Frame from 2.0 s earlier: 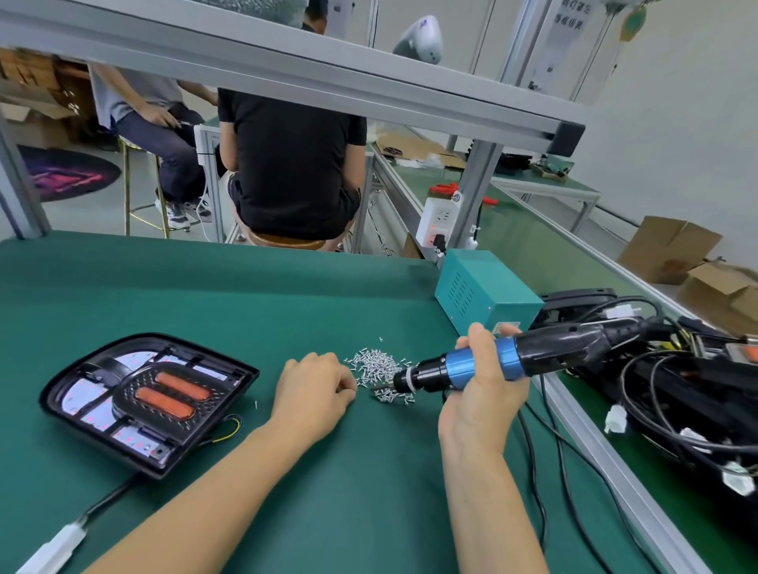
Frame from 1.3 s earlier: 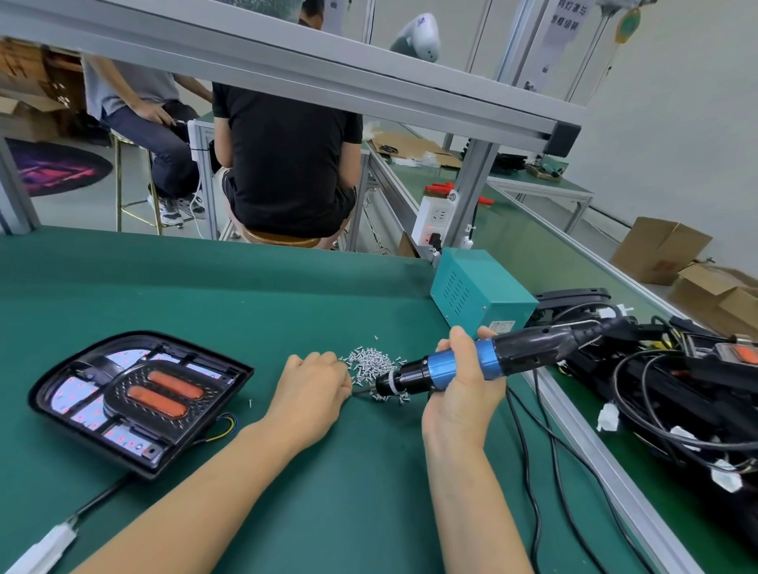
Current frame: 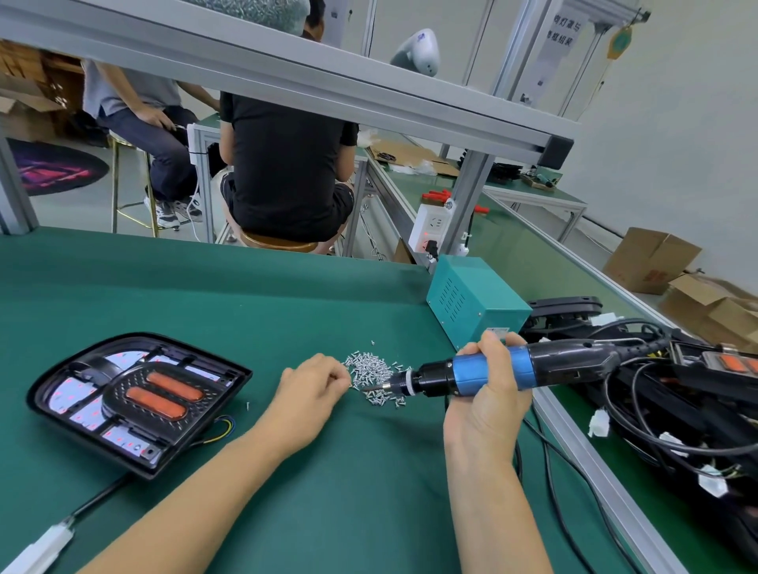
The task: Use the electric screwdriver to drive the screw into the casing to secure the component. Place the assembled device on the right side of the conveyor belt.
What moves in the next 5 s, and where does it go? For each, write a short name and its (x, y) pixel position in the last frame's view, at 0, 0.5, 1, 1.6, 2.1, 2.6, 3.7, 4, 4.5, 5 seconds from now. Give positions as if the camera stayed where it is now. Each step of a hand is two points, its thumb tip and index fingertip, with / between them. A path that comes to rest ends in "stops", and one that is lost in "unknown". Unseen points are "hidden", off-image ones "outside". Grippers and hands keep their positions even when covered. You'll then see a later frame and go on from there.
blue and black electric screwdriver: (509, 368) (521, 347) (518, 350) (436, 307) (166, 312) (140, 313) (439, 284) (520, 351) (472, 407) (469, 412)
black lamp casing with orange strips and cable: (141, 399) (141, 399) (141, 399) (165, 394) (169, 396) (179, 393) (174, 392) (167, 391) stops
small silver screw: (352, 386) (349, 368) (351, 374) (252, 373) hidden hidden hidden hidden hidden hidden
left hand: (340, 372)/(346, 384) (345, 365)/(349, 372) (345, 371)/(347, 381) (198, 342)/(195, 360) (96, 395)/(5, 371) (88, 378)/(19, 373) (80, 376)/(34, 368) (78, 376)/(44, 366) (74, 380)/(54, 370) (70, 381)/(50, 370)
right hand: (476, 333)/(501, 335) (484, 312)/(505, 310) (487, 320)/(507, 321) (406, 269)/(437, 269) (155, 305)/(189, 273) (134, 306)/(165, 263) (404, 250)/(453, 248) (477, 338)/(503, 337) (440, 384)/(471, 394) (444, 378)/(471, 391)

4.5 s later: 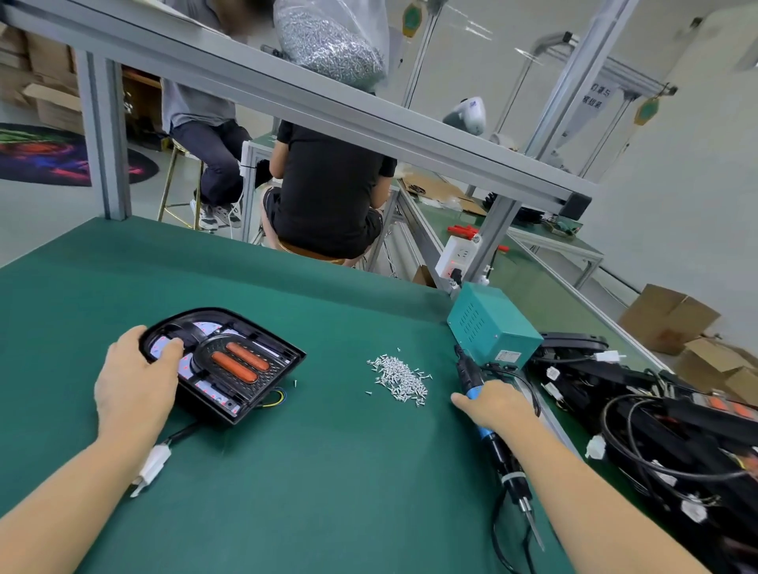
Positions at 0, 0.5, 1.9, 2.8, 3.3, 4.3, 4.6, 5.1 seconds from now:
black lamp casing with orange strips and cable: (223, 361) (224, 362) (228, 363) (384, 328) (577, 356) (663, 307) (680, 331) (674, 353)
left hand: (174, 338)/(155, 330) (171, 339)/(152, 329) (164, 411)/(161, 419) (361, 313)/(366, 318) (552, 322)/(559, 325) (637, 290)/(632, 287) (649, 327)/(649, 298) (658, 371)/(668, 352)
right hand: (456, 392)/(483, 405) (460, 388)/(482, 404) (240, 364)/(270, 364) (382, 370)/(415, 319) (600, 361)/(609, 321) (693, 314)/(712, 293) (710, 345)/(716, 334) (706, 363)/(694, 362)

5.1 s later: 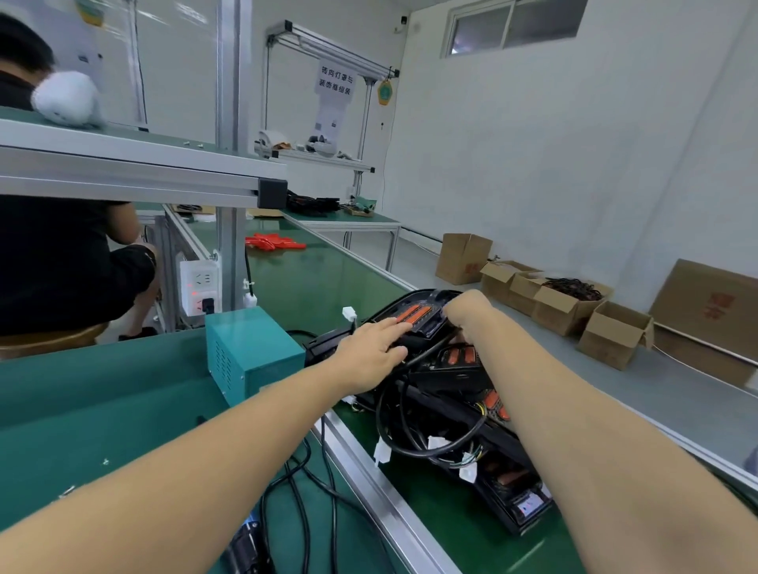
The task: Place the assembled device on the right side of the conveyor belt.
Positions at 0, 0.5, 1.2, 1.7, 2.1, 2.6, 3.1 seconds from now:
black lamp casing with orange strips and cable: (415, 317) (419, 317) (427, 334) (427, 335) (427, 335) (429, 336) (425, 340)
left hand: (404, 345)/(411, 318) (414, 320)/(382, 298) (404, 351)/(435, 336) (397, 337)/(429, 325) (407, 344)/(432, 327) (400, 350)/(434, 321) (402, 361)/(428, 323)
right hand: (445, 313)/(440, 314) (451, 313)/(454, 321) (479, 347)/(491, 348) (498, 349)/(504, 355) (503, 346)/(519, 349) (431, 375)/(456, 341) (427, 378)/(458, 346)

